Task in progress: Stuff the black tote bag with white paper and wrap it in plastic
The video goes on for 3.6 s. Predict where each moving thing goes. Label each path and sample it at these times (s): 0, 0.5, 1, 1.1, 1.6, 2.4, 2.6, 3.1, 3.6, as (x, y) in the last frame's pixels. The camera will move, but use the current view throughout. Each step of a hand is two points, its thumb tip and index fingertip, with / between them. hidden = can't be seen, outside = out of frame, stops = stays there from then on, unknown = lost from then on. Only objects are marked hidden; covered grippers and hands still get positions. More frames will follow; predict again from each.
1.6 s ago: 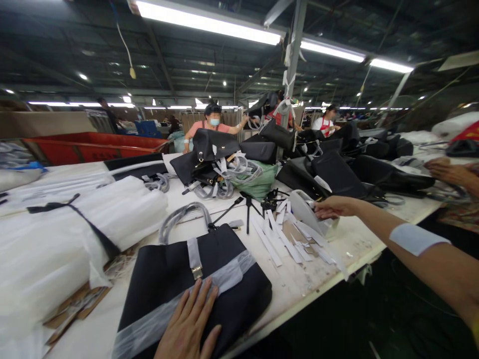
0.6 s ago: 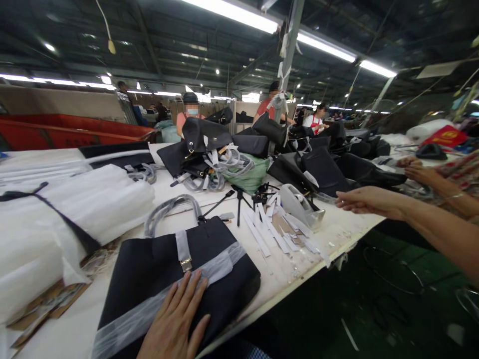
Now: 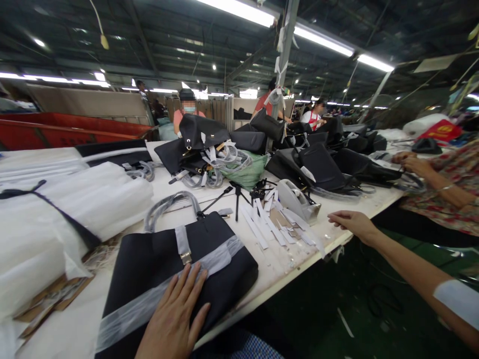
black tote bag: (181, 274) (180, 282) (194, 275) (195, 275) (198, 274) (196, 278) stops
piece of clear tape: (326, 221) (320, 232) (216, 277) (206, 269) hidden hidden hidden hidden hidden
right hand: (329, 216)/(329, 219) (321, 232)/(317, 231) (218, 271)/(226, 269) (208, 267)/(218, 265) (208, 263)/(220, 260) (213, 262)/(227, 255) (221, 257)/(234, 249) (234, 232)/(235, 217) (228, 242)/(229, 223)

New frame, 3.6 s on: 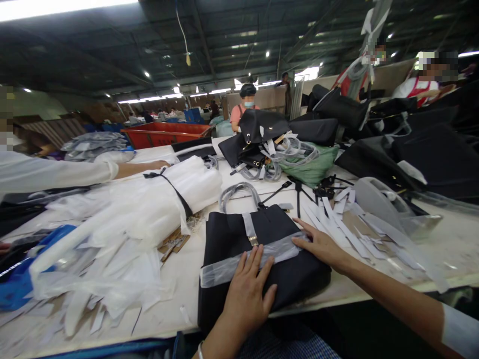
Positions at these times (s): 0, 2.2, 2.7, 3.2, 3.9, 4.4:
black tote bag: (258, 261) (236, 261) (247, 263) (266, 266) (264, 258) (273, 250)
white foam paper strip: hidden hidden outside (280, 255) (334, 196) (307, 197)
left hand: (277, 285)/(275, 257) outside outside (230, 239)/(234, 230) (283, 210)/(277, 202) (282, 202)/(278, 199)

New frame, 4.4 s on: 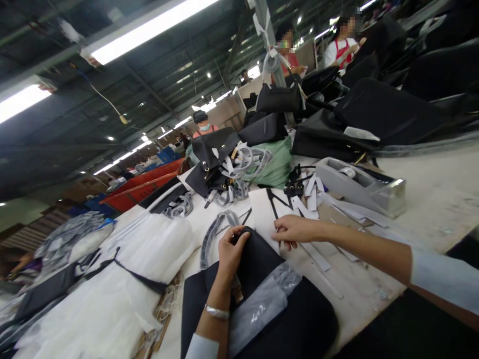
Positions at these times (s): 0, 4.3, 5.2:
black tote bag: (254, 304) (241, 301) hidden
white foam paper strip: (268, 217) (274, 239) (266, 238)
left hand: (247, 233)/(244, 228) (273, 303)/(269, 276) unknown
right hand: (266, 241)/(280, 239) (286, 255)/(286, 256) (284, 268)/(287, 268)

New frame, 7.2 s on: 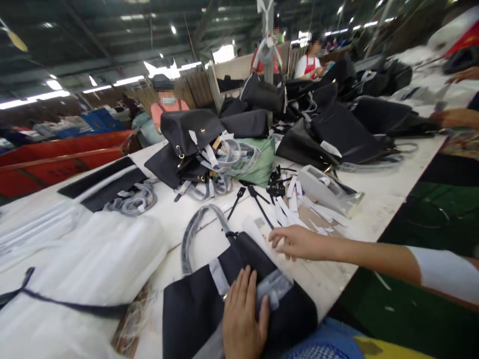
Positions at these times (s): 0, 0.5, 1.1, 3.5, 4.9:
black tote bag: (232, 304) (237, 323) (240, 321) (236, 275) (242, 267)
white foam paper strip: (260, 239) (279, 262) (282, 264) (270, 254) (278, 263)
left hand: (257, 296)/(255, 272) (261, 296)/(257, 273) (263, 298)/(259, 273) (236, 223)/(238, 221) (265, 249)/(268, 238)
right hand: (279, 254)/(272, 250) (305, 304)/(297, 311) (321, 311)/(319, 319) (278, 247)/(281, 258) (291, 274)/(288, 280)

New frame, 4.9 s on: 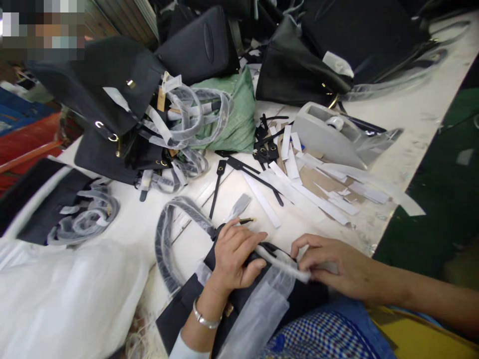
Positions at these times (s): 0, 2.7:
black tote bag: (239, 304) outside
left hand: (267, 263)/(268, 236) outside
right hand: (307, 273)/(304, 281) outside

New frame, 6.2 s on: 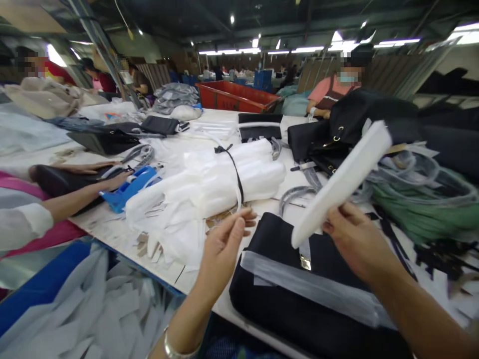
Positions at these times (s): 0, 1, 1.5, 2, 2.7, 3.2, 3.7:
black tote bag: (311, 289) (311, 289) (310, 261) (307, 261) (306, 263) (309, 265) (309, 267)
white foam paper strip: (343, 182) (276, 180) (267, 198) (264, 204) (260, 212) (261, 218) hidden
left hand: (245, 219)/(250, 210) (250, 228)/(255, 233) (267, 246)/(266, 235) (242, 251)/(244, 253) (239, 280)/(250, 279) (247, 278)/(250, 281) (247, 277)/(251, 280)
right hand: (317, 206)/(308, 203) (267, 196)/(272, 201) (268, 202)/(272, 207) unknown

